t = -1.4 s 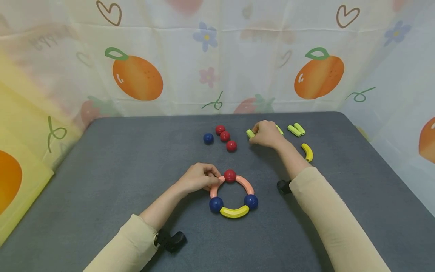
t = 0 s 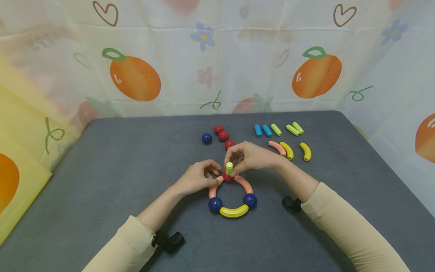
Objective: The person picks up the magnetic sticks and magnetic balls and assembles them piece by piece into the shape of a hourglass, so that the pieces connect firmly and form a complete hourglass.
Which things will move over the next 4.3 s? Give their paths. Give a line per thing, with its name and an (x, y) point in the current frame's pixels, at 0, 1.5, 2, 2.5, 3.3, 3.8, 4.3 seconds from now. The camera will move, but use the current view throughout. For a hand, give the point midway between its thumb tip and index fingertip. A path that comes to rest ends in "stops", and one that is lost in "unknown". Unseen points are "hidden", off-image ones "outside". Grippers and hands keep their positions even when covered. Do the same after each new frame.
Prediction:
light green magnetic stick: (229, 168) (227, 171) (226, 171) (223, 171) (221, 174) stops
right hand: (224, 171) (242, 142) (256, 126) (256, 123) (250, 125) (249, 128) (251, 130)

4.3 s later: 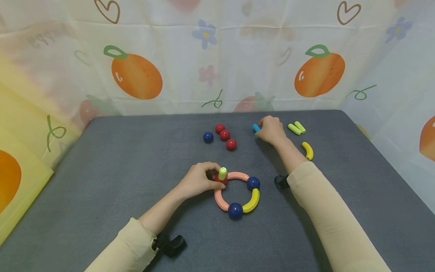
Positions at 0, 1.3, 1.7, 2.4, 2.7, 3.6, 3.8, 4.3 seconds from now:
light blue magnetic stick: (257, 128) (246, 171) (246, 171) (243, 173) (243, 174) (240, 170) stops
right hand: (253, 129) (242, 174) (241, 175) (239, 176) (239, 176) (245, 163) (248, 151) (263, 129)

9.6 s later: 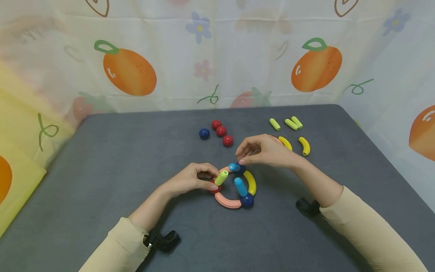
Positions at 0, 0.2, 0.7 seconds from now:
right hand: (234, 160) (230, 152) (214, 134)

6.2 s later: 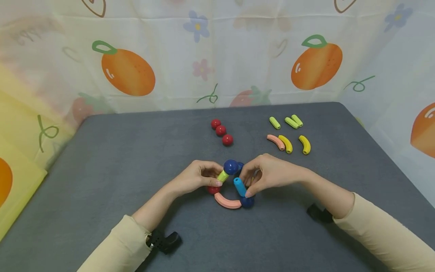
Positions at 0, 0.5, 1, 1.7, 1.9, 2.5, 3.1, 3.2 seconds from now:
light blue magnetic stick: (240, 187) (239, 184) (238, 179) stops
right hand: (239, 189) (237, 188) (237, 182) (234, 178) (234, 178) (237, 174) (247, 144) (251, 134)

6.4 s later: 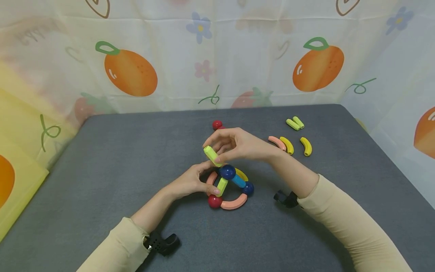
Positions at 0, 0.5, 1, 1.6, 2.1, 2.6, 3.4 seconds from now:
left hand: (219, 176) (219, 178) (211, 166) (213, 161) (221, 168) (223, 166) (221, 163)
right hand: (208, 154) (208, 160) (209, 160) (222, 149) (251, 130) (269, 116) (289, 120)

